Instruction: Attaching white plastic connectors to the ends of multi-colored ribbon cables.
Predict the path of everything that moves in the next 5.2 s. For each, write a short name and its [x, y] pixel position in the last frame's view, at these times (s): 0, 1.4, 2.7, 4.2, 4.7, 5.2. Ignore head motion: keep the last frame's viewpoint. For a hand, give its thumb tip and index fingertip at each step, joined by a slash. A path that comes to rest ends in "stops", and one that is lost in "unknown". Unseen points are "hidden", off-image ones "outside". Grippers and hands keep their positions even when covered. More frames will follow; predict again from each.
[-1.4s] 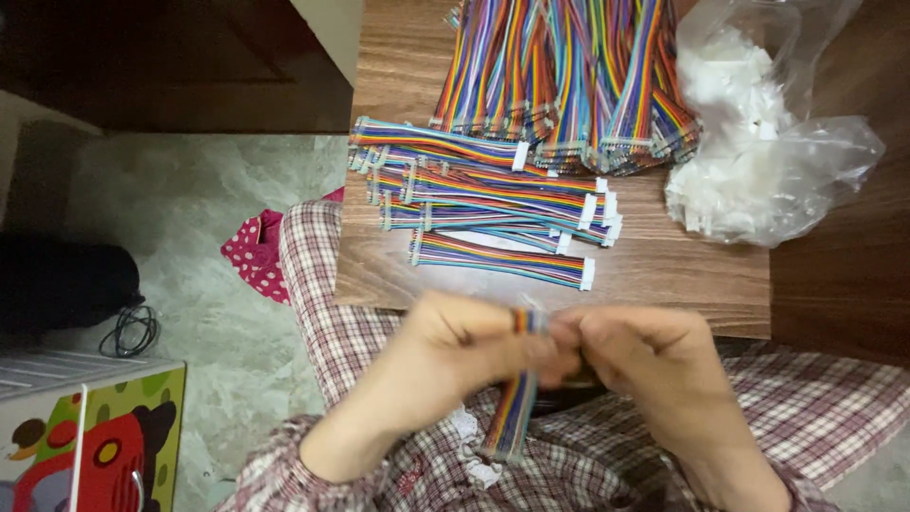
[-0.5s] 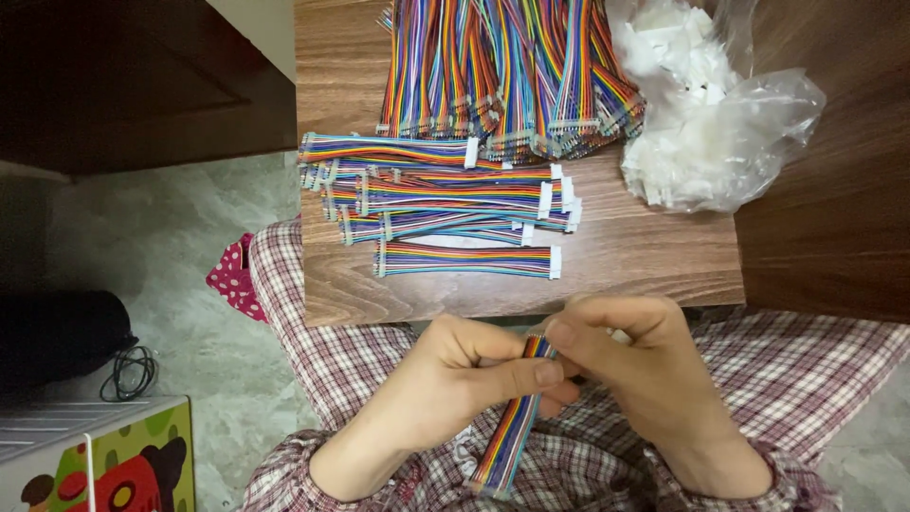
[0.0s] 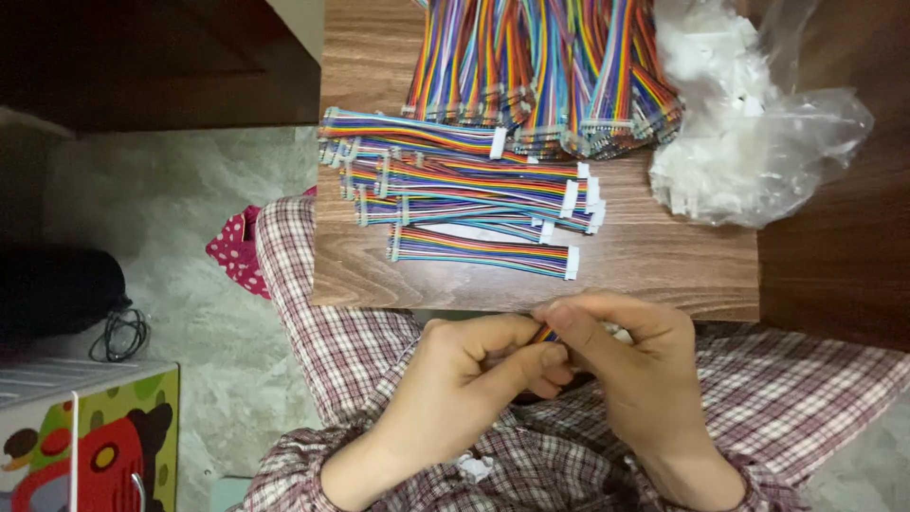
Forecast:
rainbow ribbon cable: [540, 338] [557, 380] [461, 401] [506, 358] [523, 370] [538, 353]
white plastic connector: hidden [570, 329] [567, 361] [531, 354] [545, 365] [555, 359]
handful of white connectors: hidden [587, 354] hidden [588, 357] [604, 367] [611, 362]
left hand: [557, 353]/[559, 373] [564, 396]/[570, 412] [532, 393]/[529, 414] [517, 372]/[503, 397] [515, 370]/[496, 407] [547, 365]/[514, 399]
right hand: [555, 315]/[546, 309] [592, 310]/[554, 283] [578, 358]/[558, 356] [533, 356]/[528, 347] [548, 370]/[544, 358] [561, 360]/[553, 357]

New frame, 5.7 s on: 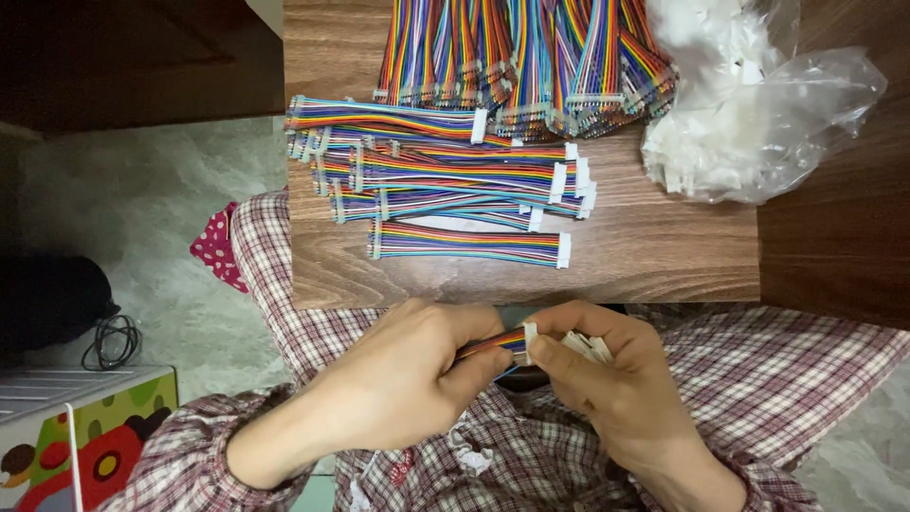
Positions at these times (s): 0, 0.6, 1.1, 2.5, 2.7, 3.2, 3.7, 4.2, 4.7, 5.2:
rainbow ribbon cable: [491, 348] [469, 352] [377, 330] [468, 248] stops
rainbow ribbon cable: hidden hidden hidden outside [568, 63] [503, 190] [486, 264] [496, 228] [482, 277] [481, 302]
white plastic connector: [530, 341] [511, 348] [550, 321] [564, 259] stops
handful of white connectors: [586, 347] [567, 351] [606, 332] [617, 334] [604, 331] hidden hidden hidden [591, 365] [573, 388]
left hand: [503, 355]/[467, 373] [492, 360]/[460, 376] [523, 358]/[520, 350] [583, 56]/[595, 33] [538, 51]/[561, 29] [475, 301]/[477, 236] [408, 125]/[457, 70] [543, 324]/[565, 287] [475, 259]/[512, 234] [457, 235]/[492, 220]
right hand: [540, 344]/[533, 329] [518, 349]/[512, 343] [562, 322]/[549, 316] [603, 277]/[573, 293] [590, 274]/[544, 269] [520, 314]/[532, 361] [509, 362]/[499, 386] [534, 330]/[540, 361] [525, 356]/[536, 383] [516, 381]/[525, 402]

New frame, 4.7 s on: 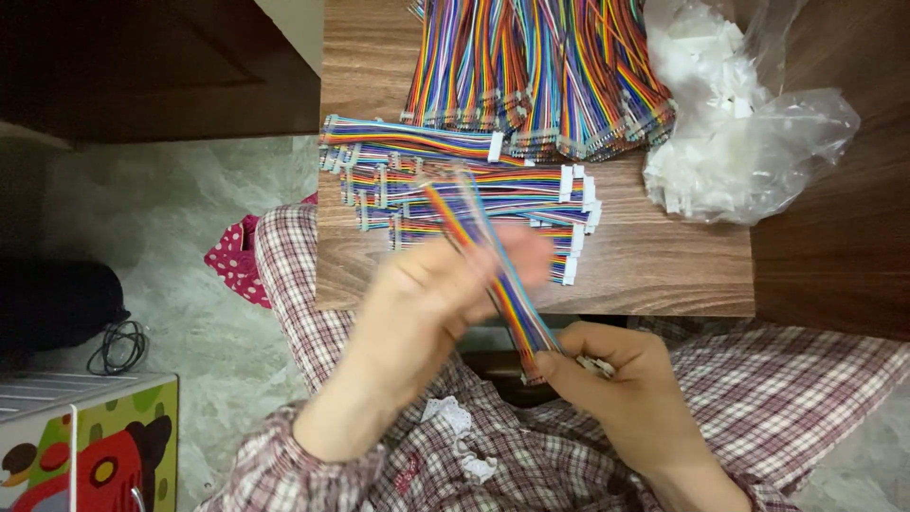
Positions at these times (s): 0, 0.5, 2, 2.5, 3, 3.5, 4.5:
rainbow ribbon cable: [498, 277] [495, 303] [497, 399] [481, 372] [524, 346] [522, 354] [539, 386]
white plastic connector: hidden hidden hidden hidden [559, 308] [525, 334] [531, 354]
handful of white connectors: [597, 367] [579, 392] hidden hidden [586, 315] [581, 348] [583, 362]
left hand: [494, 256]/[528, 237] [478, 235]/[509, 226] [549, 350]/[560, 365] [526, 324]/[541, 330] [519, 363]/[534, 369] [518, 365]/[528, 381] [536, 397]/[537, 416]
right hand: [534, 356]/[544, 383] [525, 383]/[532, 404] [553, 309]/[521, 319] [580, 279]/[517, 291] [559, 318]/[538, 286] [538, 336]/[526, 322] [544, 360]/[522, 334]

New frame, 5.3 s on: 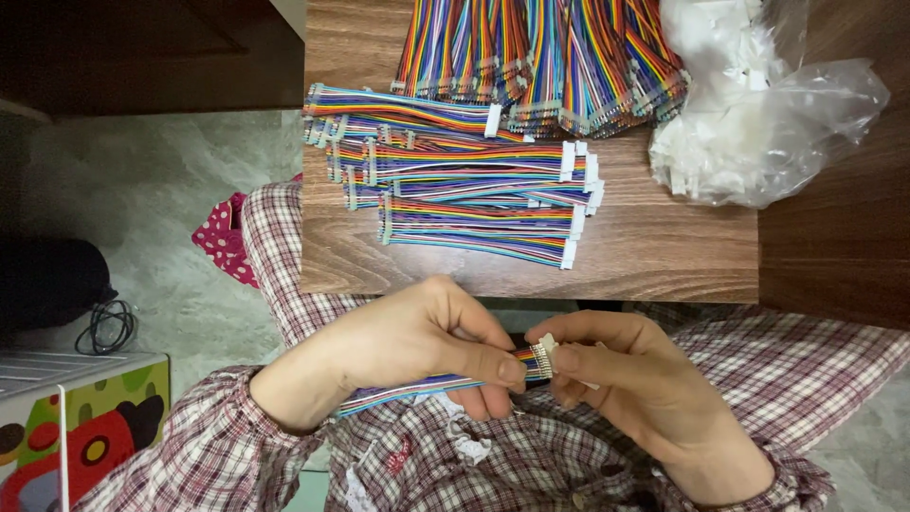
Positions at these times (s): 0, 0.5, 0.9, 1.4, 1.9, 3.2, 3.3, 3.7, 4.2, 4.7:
rainbow ribbon cable: [441, 384] [424, 375] [428, 374] [433, 380] [507, 345] [501, 326] [506, 324] [439, 311] [427, 296] [468, 215]
white plastic connector: [549, 351] [534, 346] [533, 347] [541, 350] [531, 342] [537, 327] [539, 327] [555, 311] [545, 299] [565, 223]
handful of white connectors: hidden hidden hidden [614, 350] [591, 354] [593, 341] [595, 343] [615, 329] [622, 329] [630, 329]
left hand: [518, 377]/[523, 389] [505, 368]/[504, 385] [509, 368]/[501, 387] [523, 372]/[505, 392] [518, 359]/[494, 380] [508, 333]/[483, 342] [516, 329]/[484, 344] [532, 331]/[514, 314] [506, 317]/[508, 315] [559, 154]/[515, 157]
right hand: [560, 358]/[532, 335] [548, 356]/[522, 328] [547, 357]/[521, 329] [551, 356]/[529, 333] [530, 351]/[524, 343] [543, 332]/[535, 317] [540, 334]/[534, 319] [556, 318]/[551, 307] [553, 303]/[540, 298] [602, 262]/[575, 264]

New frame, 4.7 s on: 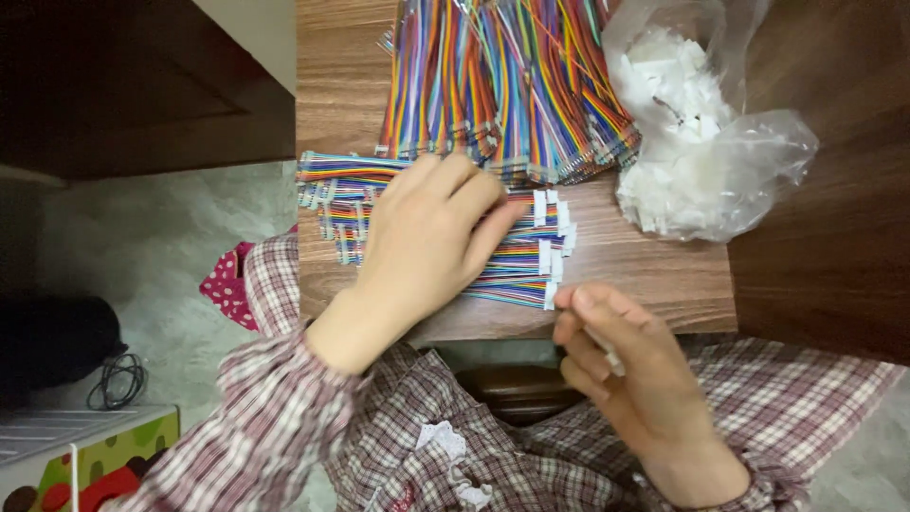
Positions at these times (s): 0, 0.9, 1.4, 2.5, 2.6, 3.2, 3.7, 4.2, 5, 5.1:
rainbow ribbon cable: hidden [503, 202] [501, 231] [489, 442] [490, 431] [488, 433] [484, 430] [487, 429] [514, 406] [518, 414]
handful of white connectors: [613, 361] hidden hidden hidden hidden hidden hidden hidden [570, 364] [575, 368]
left hand: [527, 204]/[488, 208] [456, 270]/[473, 312] [499, 340]/[527, 322] [546, 391]/[523, 428] [544, 395]/[507, 429] [535, 394]/[535, 419] [536, 391]/[534, 409] [534, 378]/[529, 409] [508, 419]/[516, 436] [509, 428]/[521, 439]
right hand: [581, 298]/[557, 300] [513, 265]/[509, 300] [495, 356]/[482, 360] [536, 341]/[517, 348] [552, 338]/[512, 350] [539, 340]/[546, 375] [529, 346]/[506, 356] [530, 335]/[518, 346] [541, 380]/[517, 339] [545, 383]/[525, 352]

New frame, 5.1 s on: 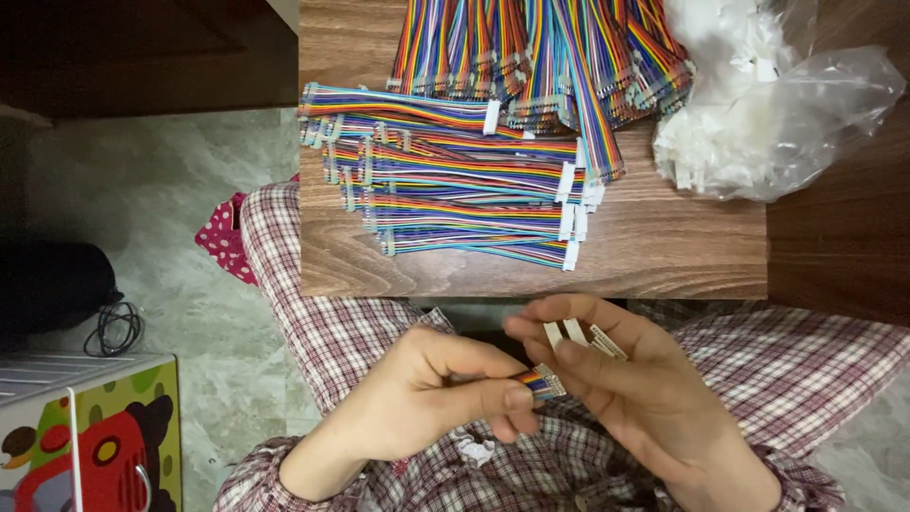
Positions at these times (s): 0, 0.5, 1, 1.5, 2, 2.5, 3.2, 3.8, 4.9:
rainbow ribbon cable: [535, 383] [537, 384] [452, 413] [445, 407] [435, 400] [435, 382] [512, 360] [475, 385] [494, 373]
white plastic connector: [553, 334] [545, 352] [560, 371] [554, 373] [546, 364] [539, 361] [531, 355] [519, 363] [541, 359]
handful of white connectors: [593, 337] [594, 349] [593, 358] [601, 358] [608, 358] [605, 369] [594, 367] [581, 374] [602, 360]
left hand: [525, 397]/[536, 408] [533, 402]/[542, 414] [526, 402]/[525, 420] [524, 392]/[522, 413] [523, 383]/[506, 404] [520, 372]/[504, 392] [508, 362]/[468, 402] [507, 368]/[479, 402] [500, 346]/[473, 370]
right hand: [561, 352]/[539, 318] [562, 367]/[547, 324] [567, 378]/[550, 368] [566, 380]/[540, 358] [552, 370]/[537, 354] [542, 370]/[536, 356] [533, 363]/[528, 353] [522, 368]/[519, 366] [542, 365]/[538, 358]

